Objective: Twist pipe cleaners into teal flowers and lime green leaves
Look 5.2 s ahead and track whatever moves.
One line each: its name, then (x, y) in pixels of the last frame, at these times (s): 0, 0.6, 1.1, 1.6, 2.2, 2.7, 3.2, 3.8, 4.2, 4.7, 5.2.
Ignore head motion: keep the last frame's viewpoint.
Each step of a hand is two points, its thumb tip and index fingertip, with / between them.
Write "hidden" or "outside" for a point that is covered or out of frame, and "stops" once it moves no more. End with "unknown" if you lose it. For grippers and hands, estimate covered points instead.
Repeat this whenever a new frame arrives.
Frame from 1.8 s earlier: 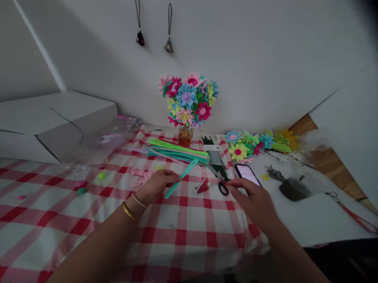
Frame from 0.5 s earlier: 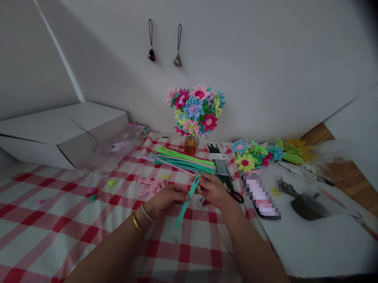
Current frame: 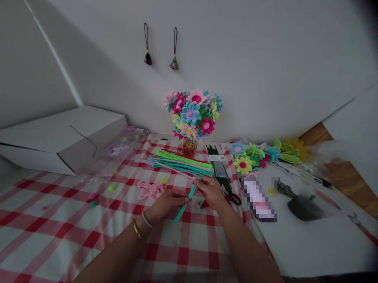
teal pipe cleaner: (188, 200) (184, 193) (185, 199) (179, 201) (174, 210) (181, 200) (188, 190) (190, 200) (189, 193) (194, 199) (195, 200)
left hand: (190, 200)/(190, 201) (185, 192)/(186, 194) (189, 196)/(190, 196) (184, 194)/(185, 198) (183, 199)/(185, 203) (184, 201)/(184, 207) (185, 191)/(185, 196) (191, 200)/(191, 202) (188, 197)/(189, 201) (192, 201)/(193, 206) (194, 201)/(194, 202)
right hand: (196, 181)/(196, 185) (194, 185)/(192, 186) (189, 189)/(190, 194) (195, 187)/(192, 179) (189, 198)/(186, 199) (190, 199)/(188, 202) (198, 185)/(193, 189) (192, 196)/(193, 194) (189, 191)/(192, 191) (197, 186)/(203, 196) (197, 183)/(206, 194)

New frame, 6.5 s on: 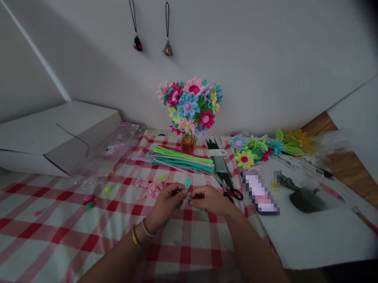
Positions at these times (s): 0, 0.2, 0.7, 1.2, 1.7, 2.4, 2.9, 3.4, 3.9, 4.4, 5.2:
teal pipe cleaner: (188, 188) (186, 187) (188, 190) (186, 189) (192, 188) (188, 187) (193, 191) (181, 185) (178, 183) (182, 186) (186, 186)
left hand: (187, 190)/(185, 194) (187, 189)/(183, 195) (192, 195)/(188, 198) (188, 192)/(186, 196) (188, 195)/(190, 197) (188, 191)/(186, 195) (191, 197)/(190, 198) (184, 191)/(184, 188) (182, 188)/(180, 183) (183, 187)/(182, 186) (188, 190)/(187, 193)
right hand: (192, 203)/(193, 204) (193, 191)/(195, 193) (195, 183)/(195, 185) (191, 194)/(187, 191) (193, 194)/(193, 197) (192, 191)/(192, 191) (196, 186)/(197, 193) (193, 185)/(187, 187) (185, 196)/(184, 194) (185, 200)/(185, 202) (195, 183)/(195, 183)

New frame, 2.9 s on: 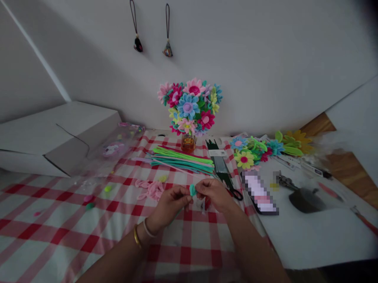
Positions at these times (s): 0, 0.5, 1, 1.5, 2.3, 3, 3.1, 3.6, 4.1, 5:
teal pipe cleaner: (193, 191) (181, 185) (178, 183) (182, 186) (186, 186) (185, 186) (186, 186) (190, 194) (187, 186) (183, 183)
left hand: (191, 197)/(190, 198) (184, 191)/(184, 188) (182, 188)/(180, 183) (183, 188)/(182, 186) (188, 190)/(187, 193) (188, 190)/(186, 195) (188, 190)/(185, 195) (187, 197)/(188, 198) (188, 193)/(187, 195) (185, 188)/(186, 186)
right hand: (196, 186)/(197, 193) (193, 185)/(187, 187) (185, 196)/(184, 195) (185, 201)/(185, 202) (195, 183)/(195, 184) (191, 193)/(186, 192) (191, 194)/(186, 193) (191, 192)/(192, 197) (193, 188)/(192, 190) (187, 192)/(186, 191)

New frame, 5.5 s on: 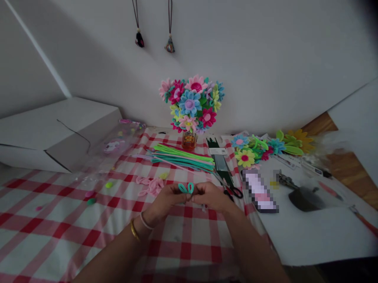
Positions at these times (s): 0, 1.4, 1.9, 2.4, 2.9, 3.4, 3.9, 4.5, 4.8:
teal pipe cleaner: (187, 189) (186, 186) (182, 183) (182, 186) (181, 183) (181, 181) (182, 182) (185, 191) (183, 184)
left hand: (191, 197)/(192, 195) (188, 191)/(189, 194) (185, 186)/(184, 188) (185, 187)/(184, 191) (185, 187)/(183, 188) (184, 184)/(182, 186) (186, 186)/(185, 186) (188, 195)/(190, 196) (186, 187)/(186, 190)
right hand: (194, 200)/(194, 200) (190, 195)/(189, 196) (191, 186)/(187, 186) (188, 192)/(187, 196) (190, 190)/(188, 192) (194, 181)/(187, 190) (192, 190)/(190, 192) (191, 194)/(188, 195) (190, 187)/(189, 186)

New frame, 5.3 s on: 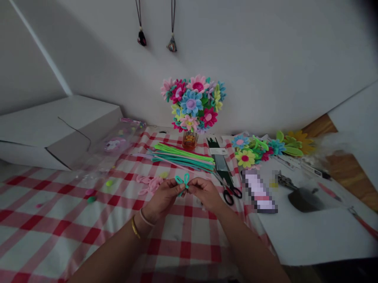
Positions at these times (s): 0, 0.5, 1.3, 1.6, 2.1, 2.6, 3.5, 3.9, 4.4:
teal pipe cleaner: (183, 182) (185, 181) (186, 180) (187, 182) (188, 186) (189, 189) (189, 191) (193, 199) (197, 200)
left hand: (185, 185)/(185, 187) (188, 192)/(188, 183) (185, 186)/(185, 189) (182, 184)/(183, 184) (185, 186)/(185, 188) (185, 189)/(187, 191) (185, 192)/(188, 193) (188, 197)/(184, 202) (194, 202)/(191, 206)
right hand: (189, 188)/(188, 188) (189, 186)/(189, 185) (195, 185)/(195, 188) (199, 180)/(198, 178) (198, 183)/(198, 182) (198, 185)/(197, 183) (199, 186)/(200, 187) (198, 184)/(195, 184) (194, 191)/(196, 192)

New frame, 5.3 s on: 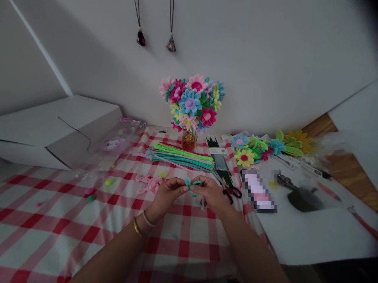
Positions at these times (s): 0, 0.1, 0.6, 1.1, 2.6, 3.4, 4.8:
teal pipe cleaner: (192, 186) (191, 187) (191, 194) (191, 196) (185, 186) (183, 186) (183, 179)
left hand: (189, 188)/(187, 185) (188, 188)/(186, 184) (186, 192)/(187, 190) (186, 191)/(186, 194) (188, 190)/(188, 190) (190, 191)/(187, 195) (186, 185)/(184, 186)
right hand: (191, 187)/(192, 185) (190, 189)/(190, 186) (191, 195)/(190, 192) (191, 200)/(189, 197) (191, 185)/(194, 189) (189, 186)/(191, 192) (189, 184)/(188, 184)

